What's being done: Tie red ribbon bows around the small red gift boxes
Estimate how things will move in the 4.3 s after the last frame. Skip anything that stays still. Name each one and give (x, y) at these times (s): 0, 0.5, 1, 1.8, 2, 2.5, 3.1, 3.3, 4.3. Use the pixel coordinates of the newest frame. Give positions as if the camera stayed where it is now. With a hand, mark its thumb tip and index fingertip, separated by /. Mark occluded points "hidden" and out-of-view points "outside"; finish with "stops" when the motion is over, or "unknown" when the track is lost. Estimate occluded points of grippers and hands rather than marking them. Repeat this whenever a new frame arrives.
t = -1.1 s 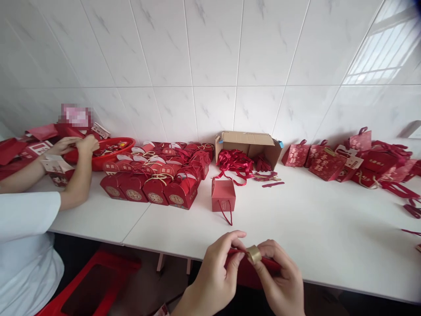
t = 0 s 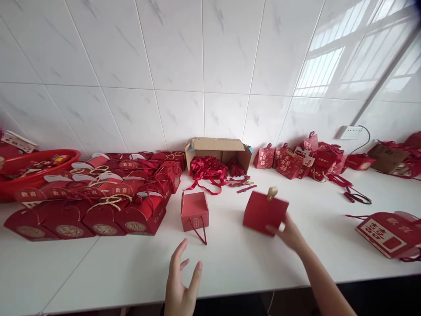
red gift pouch with gold loop handle: (265, 213) (276, 163) stops
small red gift box with rope handles: (195, 211) (195, 211) (195, 234) (195, 241) (198, 243) (199, 252) (203, 252) stops
red satin ribbon: (212, 192) (212, 192) (212, 192) (225, 217) (243, 230) (253, 220) (253, 243) (256, 247) (259, 252)
left hand: (197, 261)/(188, 242) (182, 218)/(174, 210) (185, 226)/(188, 214) (190, 226)/(187, 218) (192, 227)/(189, 219) (192, 236)/(179, 220) (196, 245)/(204, 238) (199, 246)/(208, 238) (203, 248)/(211, 240)
right hand: (269, 220)/(275, 206) (239, 226)/(242, 208) (226, 214)/(221, 217) (236, 232)/(231, 231) (249, 218)/(252, 230) (209, 191)/(211, 188) (235, 236)/(242, 252) (231, 241)/(233, 255) (231, 243)/(231, 256)

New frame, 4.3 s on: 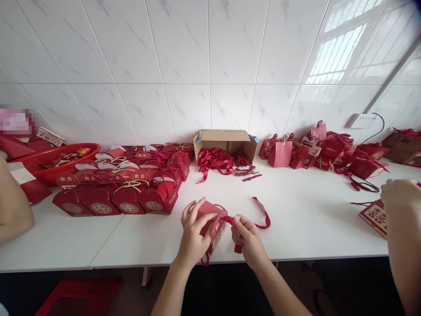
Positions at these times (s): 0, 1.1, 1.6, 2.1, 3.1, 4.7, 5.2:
small red gift box with rope handles: (211, 226) (208, 225) (208, 225) (208, 225) (208, 225) hidden (214, 193)
red satin ribbon: (260, 225) hidden hidden hidden (282, 308) hidden (230, 193)

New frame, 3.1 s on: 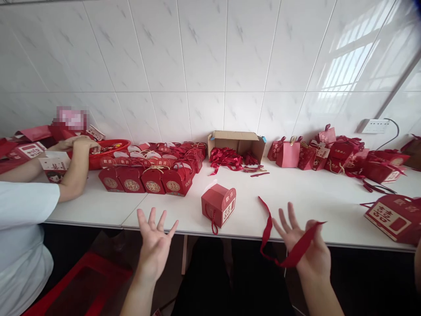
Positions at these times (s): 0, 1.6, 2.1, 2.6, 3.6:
small red gift box with rope handles: (218, 205) hidden (224, 181) (225, 183) (225, 185)
red satin ribbon: (280, 262) hidden (239, 181) (243, 208) (248, 221)

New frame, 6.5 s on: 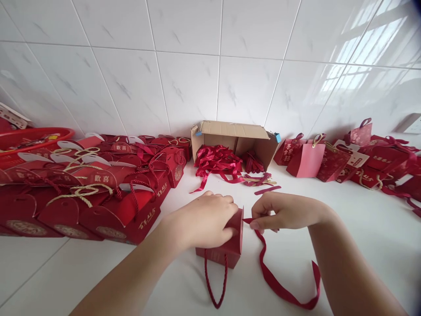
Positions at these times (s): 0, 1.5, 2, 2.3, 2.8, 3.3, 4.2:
small red gift box with rope handles: (224, 241) (220, 232) (222, 232) (222, 232) (228, 229) (231, 233) (236, 237)
red satin ribbon: (280, 288) (256, 239) (255, 240) (255, 240) (254, 241) (262, 239) (265, 239)
left hand: (230, 227)/(227, 231) (210, 216)/(195, 215) (206, 203)/(199, 213) (207, 199)/(203, 207) (220, 191)/(220, 195) (218, 195)/(227, 192) (223, 202)/(231, 195)
right hand: (251, 228)/(267, 235) (295, 186)/(288, 191) unknown

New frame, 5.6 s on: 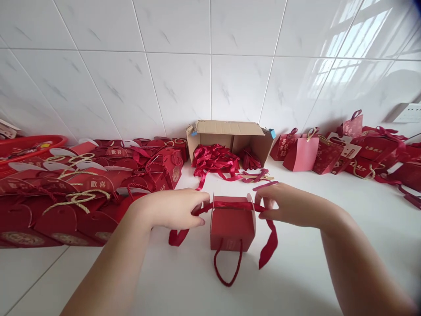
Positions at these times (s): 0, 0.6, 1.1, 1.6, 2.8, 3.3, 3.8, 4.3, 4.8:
small red gift box with rope handles: (232, 225) (232, 225) (232, 225) (232, 225) (233, 244) (232, 250) stops
red satin ribbon: (233, 206) (230, 205) (232, 203) (231, 199) (234, 217) (238, 227) (254, 170) (232, 185) (233, 174)
left hand: (201, 221)/(200, 218) (186, 219)/(189, 218) unknown
right hand: (265, 214)/(261, 212) (275, 210)/(266, 197) (272, 243)/(264, 237) (265, 217)/(250, 185) (283, 158)/(278, 154) (284, 146)/(276, 151) (265, 174)/(249, 173) (256, 181)/(234, 187) (269, 168)/(255, 167)

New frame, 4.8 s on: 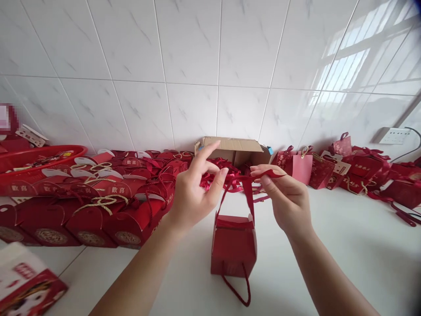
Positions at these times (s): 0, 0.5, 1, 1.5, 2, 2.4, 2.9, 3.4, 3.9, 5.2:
small red gift box with rope handles: (234, 247) (235, 247) (234, 246) (234, 246) (233, 245) (234, 245) (234, 249) (238, 248) (247, 257) (244, 249)
red satin ribbon: (238, 183) (235, 224) (235, 230) (234, 230) (233, 231) (234, 233) (235, 237) (240, 236) (256, 227) (247, 234)
left hand: (226, 171)/(218, 145) (180, 216)/(190, 205) (182, 224)/(189, 220) (223, 232)/(218, 223) (225, 235)/(207, 238) (224, 236)/(202, 237) (225, 238)/(201, 239) (227, 238)/(218, 228) (244, 221)/(245, 218) unknown
right hand: (264, 179)/(254, 178) (304, 234)/(298, 239) (318, 237)/(317, 230) (244, 227)/(252, 232) (245, 227)/(259, 240) (246, 238)/(261, 250) (251, 238)/(268, 243) (268, 236)/(267, 247) (269, 232)/(252, 226) (251, 230)/(243, 235)

